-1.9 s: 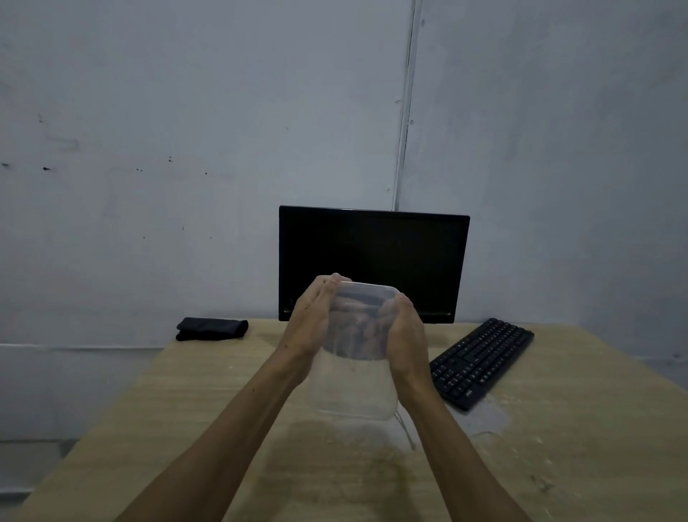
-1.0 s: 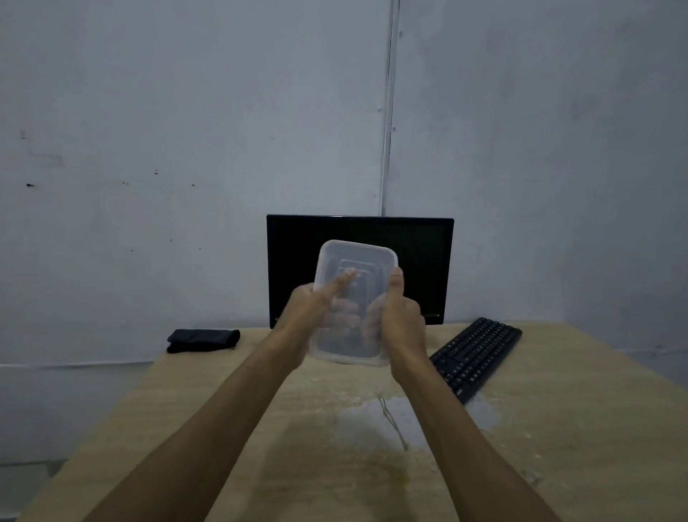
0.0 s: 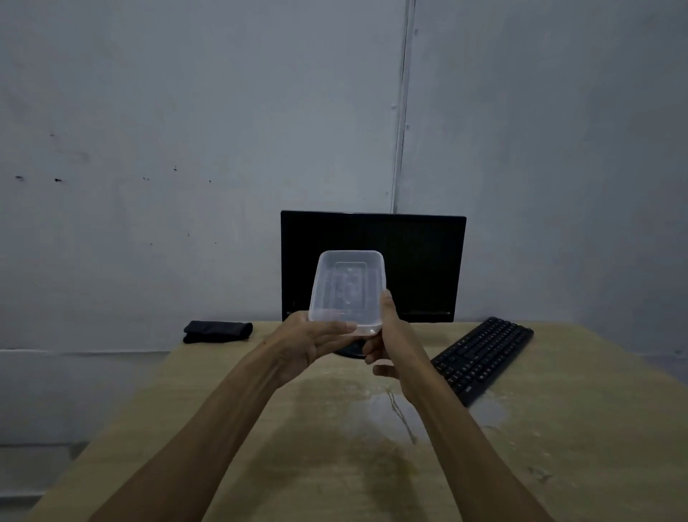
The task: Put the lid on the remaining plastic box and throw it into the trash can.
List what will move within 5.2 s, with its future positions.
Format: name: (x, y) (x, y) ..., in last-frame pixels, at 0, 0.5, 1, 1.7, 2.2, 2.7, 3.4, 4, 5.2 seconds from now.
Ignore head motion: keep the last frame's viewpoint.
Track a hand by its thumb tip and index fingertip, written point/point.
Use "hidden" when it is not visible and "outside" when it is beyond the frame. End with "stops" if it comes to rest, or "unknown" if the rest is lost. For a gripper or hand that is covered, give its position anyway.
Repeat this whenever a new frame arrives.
clear plastic box with lid: (347, 292) (332, 346) (329, 350) (12, 497) outside outside outside outside outside
left hand: (354, 331)/(348, 318) (313, 279)/(312, 296) (322, 306)/(319, 323) (57, 409)/(72, 381) outside outside outside outside outside
right hand: (387, 293)/(359, 331) (370, 315)/(365, 335) (358, 299)/(355, 319) (122, 425)/(123, 409) outside outside outside outside outside

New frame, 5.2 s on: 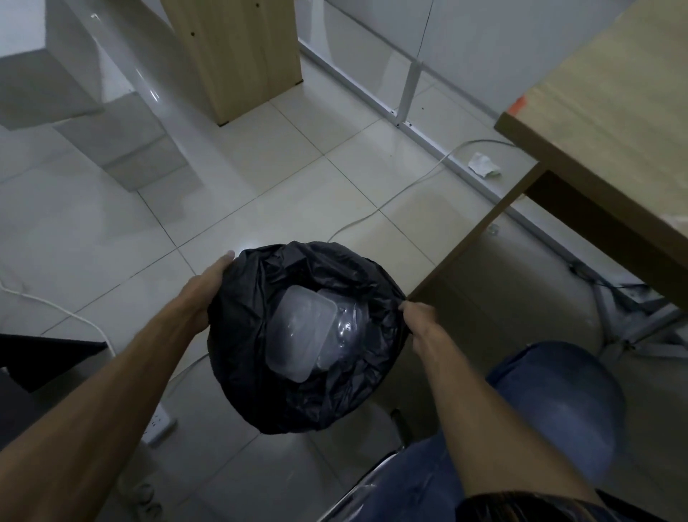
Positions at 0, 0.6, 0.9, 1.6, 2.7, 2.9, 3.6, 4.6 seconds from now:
black garbage bag: (306, 338) (318, 337) (318, 342) (319, 336) (325, 314) (327, 316) (343, 336) (367, 312)
left hand: (245, 255)/(244, 278) (241, 302)/(237, 300) (250, 255)/(251, 293) (264, 248)/(267, 265) (288, 322)/(218, 285) (266, 359)/(251, 348) (255, 265)/(272, 257) (369, 381)/(351, 329)
right hand: (398, 312)/(393, 315) (403, 307)/(407, 306) (387, 275)/(398, 281) (394, 266)/(394, 275) (367, 311)/(389, 301) (391, 328)/(398, 317) (401, 208)/(388, 221) (403, 253)/(423, 204)

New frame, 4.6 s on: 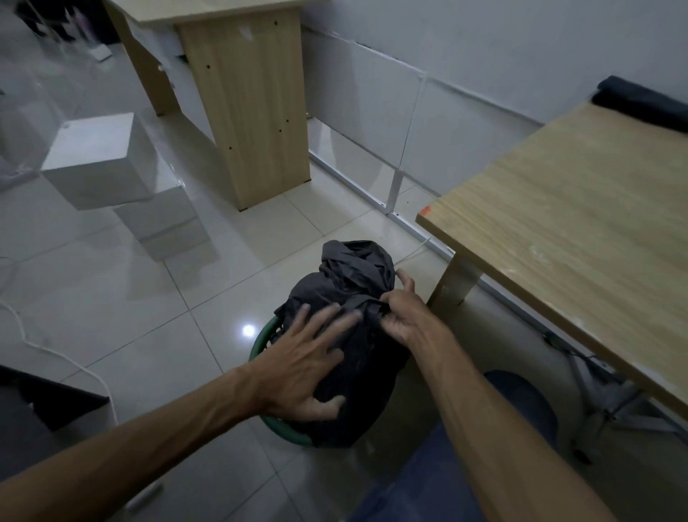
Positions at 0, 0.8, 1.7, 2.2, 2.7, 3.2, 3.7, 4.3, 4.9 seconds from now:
black garbage bag: (346, 342) (329, 350) (332, 345) (325, 346) (317, 344) (334, 349) (344, 355) (344, 357) (342, 368)
left hand: (347, 402)/(336, 364) (330, 299)/(328, 292) (312, 286)/(314, 267) (333, 296)/(323, 288) (328, 275)/(335, 294) (352, 367)/(342, 323) (337, 357)/(330, 360) (357, 346)/(347, 346) (330, 337)/(335, 334)
right hand: (378, 306)/(395, 271) (321, 328)/(334, 326) (332, 288)/(355, 283) (332, 293)/(368, 271) (286, 347)/(317, 316) (316, 312)/(316, 325) (343, 298)/(346, 301) (388, 242)/(376, 278) (353, 329)/(332, 307)

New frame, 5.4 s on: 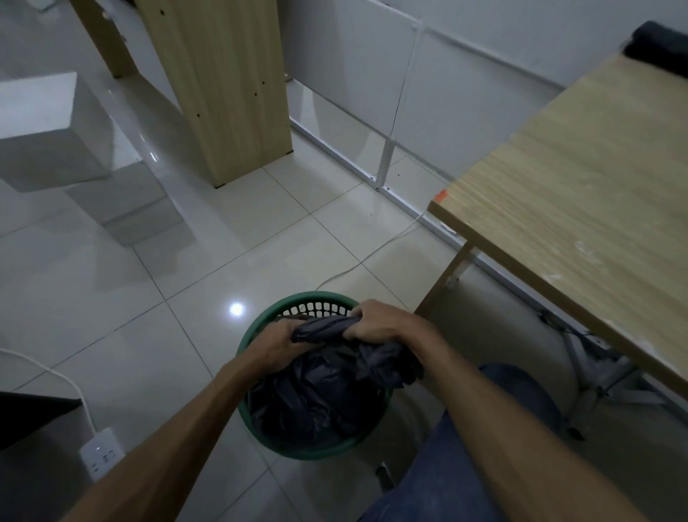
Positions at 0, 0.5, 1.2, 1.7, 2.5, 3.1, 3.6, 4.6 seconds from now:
black garbage bag: (326, 379) (321, 378) (316, 386) (319, 366) (312, 358) (304, 360) (310, 376) (313, 384)
left hand: (319, 341)/(326, 330) (320, 334)/(323, 321) (292, 336)/(318, 303) (288, 312)/(317, 284) (324, 254)/(328, 272) (241, 234)/(269, 245) (333, 300)/(315, 301) (295, 287)/(297, 290)
right hand: (347, 337)/(352, 332) (331, 314)/(342, 309) (301, 372)/(311, 328) (355, 302)/(343, 278) (340, 286)/(340, 283) (325, 311)/(352, 290) (322, 271)/(319, 286) (318, 275)/(314, 304)

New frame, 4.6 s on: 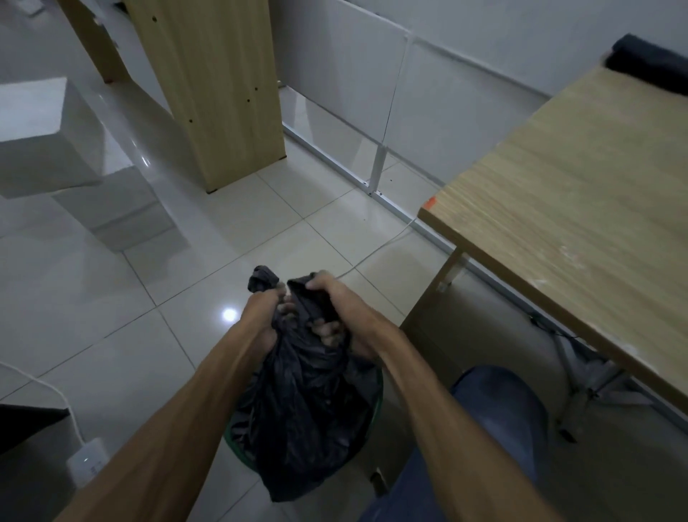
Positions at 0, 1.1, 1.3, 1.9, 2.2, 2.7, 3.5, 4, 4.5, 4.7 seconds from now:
black garbage bag: (306, 390) (307, 385) (307, 383) (311, 386) (311, 382) (314, 376) (316, 378) (307, 387) (297, 395) (303, 392)
left hand: (288, 293)/(290, 296) (318, 276)/(328, 288) (301, 262)/(315, 285) (329, 329)/(322, 293) (317, 310)/(319, 281) (307, 306)/(307, 281) (312, 307)/(312, 315) (262, 328)/(262, 341) (296, 312)/(289, 323) (293, 359)/(272, 309)
right hand: (310, 280)/(306, 310) (314, 290)/(329, 284) (291, 295)/(329, 296) (337, 285)/(334, 281) (325, 316)/(331, 318) (332, 310)/(317, 320) (351, 293)/(346, 293) (364, 317)/(369, 317) (301, 373)/(300, 330) (299, 388)/(295, 347)

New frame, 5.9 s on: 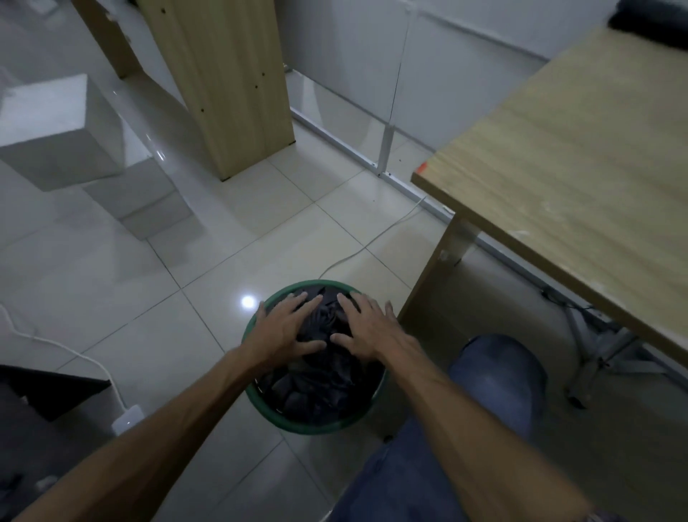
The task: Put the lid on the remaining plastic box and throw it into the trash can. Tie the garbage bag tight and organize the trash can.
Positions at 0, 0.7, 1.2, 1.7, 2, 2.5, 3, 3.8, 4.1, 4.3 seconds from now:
black garbage bag: (319, 361) (329, 406) (329, 406) hidden hidden hidden hidden hidden hidden hidden
purple and dark gray cloth: (650, 19) (650, 19) (650, 19) (650, 19) (653, 31) (683, 23) outside outside outside outside
left hand: (331, 346)/(319, 293) (336, 132)/(340, 119) outside outside outside outside outside outside outside unknown
right hand: (332, 332)/(340, 290) (355, 164)/(364, 139) outside outside outside outside outside unknown

